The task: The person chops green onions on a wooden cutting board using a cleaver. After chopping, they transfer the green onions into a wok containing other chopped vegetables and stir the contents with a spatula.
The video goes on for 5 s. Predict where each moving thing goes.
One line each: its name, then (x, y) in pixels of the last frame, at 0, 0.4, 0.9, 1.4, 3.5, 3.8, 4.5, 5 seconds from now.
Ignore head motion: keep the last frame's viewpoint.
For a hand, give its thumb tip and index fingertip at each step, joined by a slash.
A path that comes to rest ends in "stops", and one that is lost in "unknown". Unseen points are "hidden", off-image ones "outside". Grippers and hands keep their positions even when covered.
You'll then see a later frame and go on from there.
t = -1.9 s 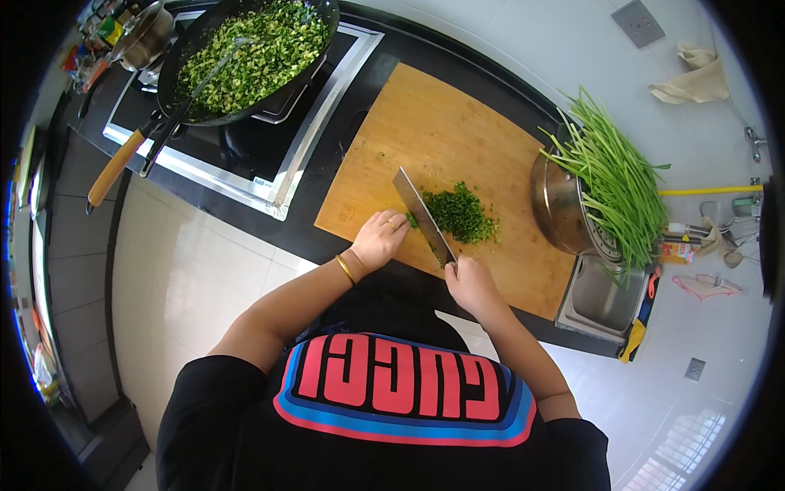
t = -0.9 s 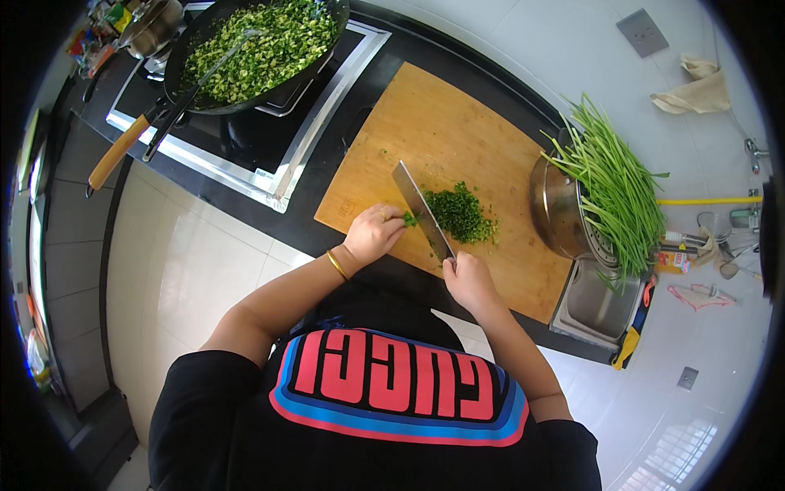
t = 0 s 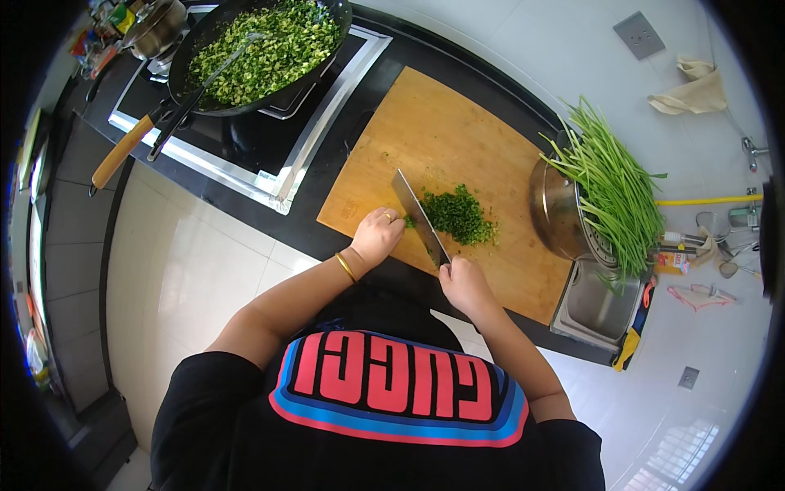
cleaver with wooden handle: (424, 225) (416, 203) (414, 223) (420, 218) (469, 220) (475, 220) (469, 244) (463, 264)
left hand: (402, 228)/(399, 228) (402, 228)/(400, 228) (402, 228)/(399, 228) (394, 225)/(394, 222) (407, 224)/(410, 219) (428, 247)/(454, 232) (406, 200)/(405, 194) (457, 245)/(466, 225)
right hand: (442, 266)/(449, 272) (429, 246)/(437, 255) (427, 263)/(435, 271) (438, 262)/(444, 268) (460, 254)/(459, 262) (464, 252)/(463, 260) (484, 285)/(498, 277) (480, 296)/(490, 291)

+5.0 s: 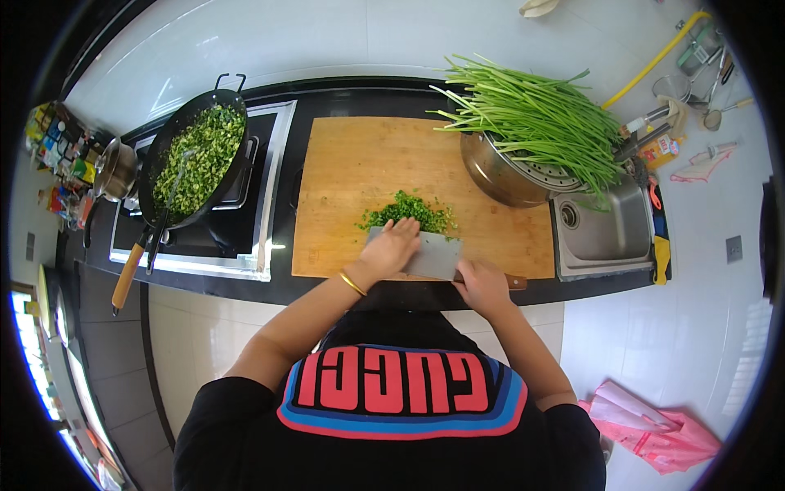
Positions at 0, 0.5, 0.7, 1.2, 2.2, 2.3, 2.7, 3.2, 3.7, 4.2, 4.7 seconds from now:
cleaver with wooden handle: (429, 258) (477, 247) (475, 240) (474, 234) (460, 250) (472, 237) (476, 246) (481, 252) (460, 249) (419, 240) (411, 233)
chopped green onions: (408, 215) (408, 215) (408, 215) (408, 215) (408, 215) (408, 215) (408, 215) (408, 215) (415, 203) (406, 201) (401, 198)
left hand: (416, 244)/(418, 224) (376, 223)/(379, 212) (376, 221)/(375, 213) (372, 221)/(369, 214) (388, 225)/(390, 216) (382, 227)/(386, 219) (387, 239)/(394, 223) (382, 248)/(375, 210) (418, 240)/(397, 189) (426, 225)/(405, 182) (421, 205)/(406, 178)
right hand: (460, 280)/(466, 271) (505, 281)/(514, 269) (502, 275)/(512, 261) (502, 270)/(510, 254) (495, 279)/(498, 269) (501, 271)/(503, 271) (489, 267)/(491, 268) (493, 281)/(489, 292) (469, 274)/(463, 285) (421, 265)/(421, 279) (413, 258)/(414, 269)

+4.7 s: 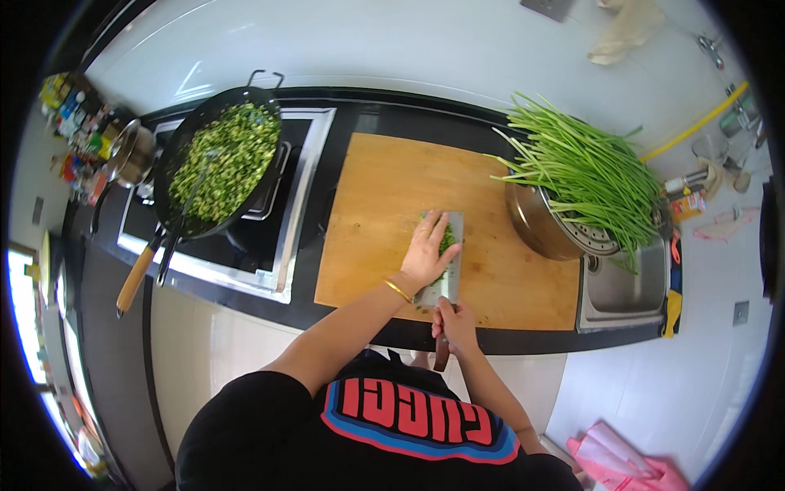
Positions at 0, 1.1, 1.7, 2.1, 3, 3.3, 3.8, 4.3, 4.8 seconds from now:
cleaver with wooden handle: (443, 271) (262, 127) (239, 131) (234, 134) (217, 127) (210, 119) (228, 143) (213, 157) (243, 148)
chopped green onions: (444, 244) (244, 103) (210, 143) hidden hidden hidden hidden hidden hidden
left hand: (457, 245)/(445, 214) (267, 79)/(252, 66) (243, 120)/(246, 100) (231, 116)/(230, 108) (222, 120)/(216, 99) (225, 128)/(224, 123) (204, 150)/(207, 149) (229, 164)/(233, 125) (210, 139)/(211, 138)
right hand: (441, 298)/(440, 309) (264, 148)/(272, 159) (243, 143)/(247, 148) (245, 148)/(247, 154) (229, 139)/(231, 145) (222, 136)/(226, 144) (260, 169)/(254, 151) (246, 169)/(240, 166) (280, 180)/(277, 162)

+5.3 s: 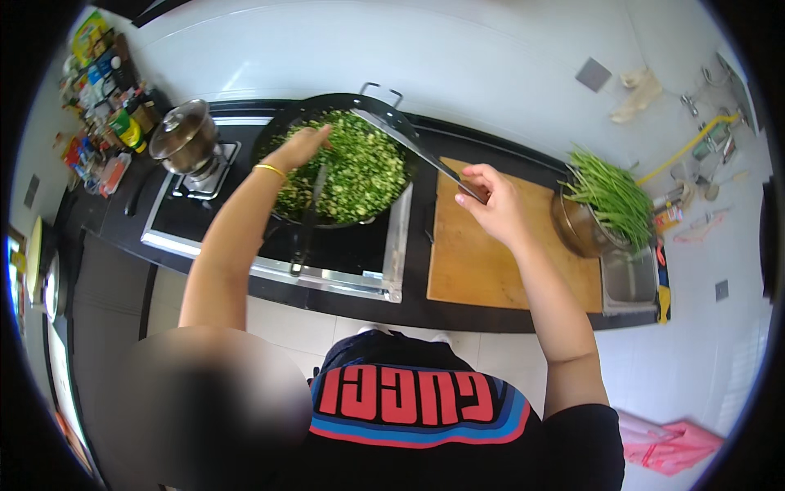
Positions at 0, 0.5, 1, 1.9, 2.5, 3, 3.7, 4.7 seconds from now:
cleaver with wooden handle: (417, 150) (558, 248) (576, 310) (536, 298) (518, 285) (552, 290) (535, 292) (514, 282)
left hand: (330, 127)/(321, 147) (462, 172)/(452, 180) (479, 256)/(484, 239) (500, 252)/(503, 227) (495, 285)/(502, 270) (517, 240)/(519, 223) (496, 251)/(504, 235) (475, 271)/(486, 239)
right hand: (462, 196)/(469, 176) (566, 279)/(567, 285) (582, 331)/(577, 339) (537, 320)/(529, 327) (528, 311)/(521, 320) (551, 309)/(543, 315) (543, 316)/(536, 323) (527, 306)/(523, 314)

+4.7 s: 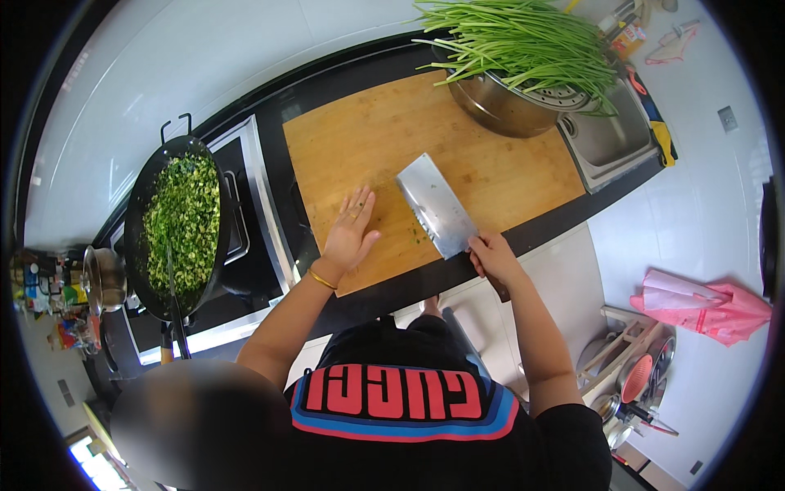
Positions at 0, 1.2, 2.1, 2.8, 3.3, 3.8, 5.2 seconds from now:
cleaver with wooden handle: (443, 215) (189, 216) (168, 205) (177, 209) (184, 206) (403, 199) (251, 233)
left hand: (380, 234)/(371, 193) (168, 194)/(150, 190) (155, 215)/(141, 203) (173, 211)/(171, 196) (156, 225)/(146, 227) (347, 238)/(342, 219) (250, 221)/(186, 204)
right hand: (473, 238)/(472, 250) (223, 226)/(234, 239) (188, 207)/(197, 216) (199, 207)/(212, 215) (207, 198)/(219, 207) (438, 214)/(443, 224) (295, 249)/(303, 265)

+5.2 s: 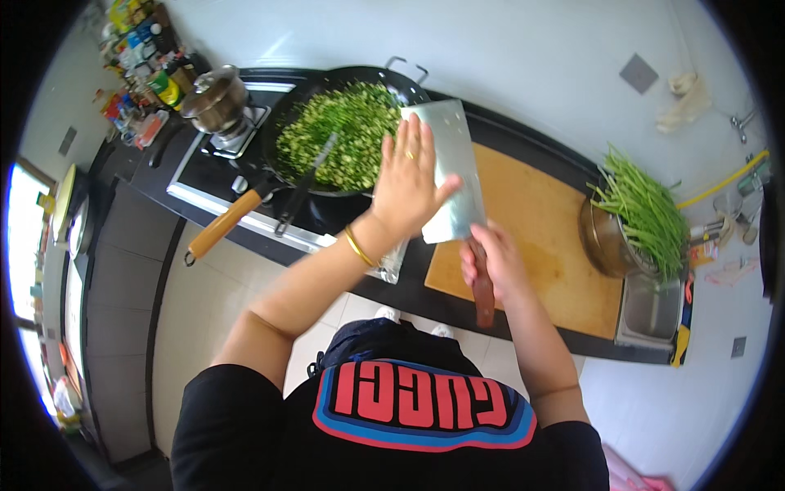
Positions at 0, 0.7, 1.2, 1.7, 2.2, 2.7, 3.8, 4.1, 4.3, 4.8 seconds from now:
cleaver with wooden handle: (453, 187) (398, 127) (427, 137) (489, 240) (481, 221) (394, 139) (511, 175) (523, 225) (505, 239) (503, 241)
left hand: (459, 180)/(422, 124) (356, 108)/(359, 87) (335, 122)/(323, 127) (361, 237)/(358, 234) (401, 221)/(401, 218) (441, 155)/(430, 117) (308, 73)/(306, 106) (285, 72)/(307, 93) (277, 81)/(309, 97) (257, 88)/(306, 100)
right hand: (475, 223)/(468, 237) (418, 141)/(418, 152) (460, 162)/(460, 177) (508, 283)/(513, 268) (508, 267)/(516, 251) (443, 174)/(449, 160) (534, 222)/(548, 211) (533, 261)/(545, 253) (520, 269)/(531, 261) (498, 230)/(505, 211)

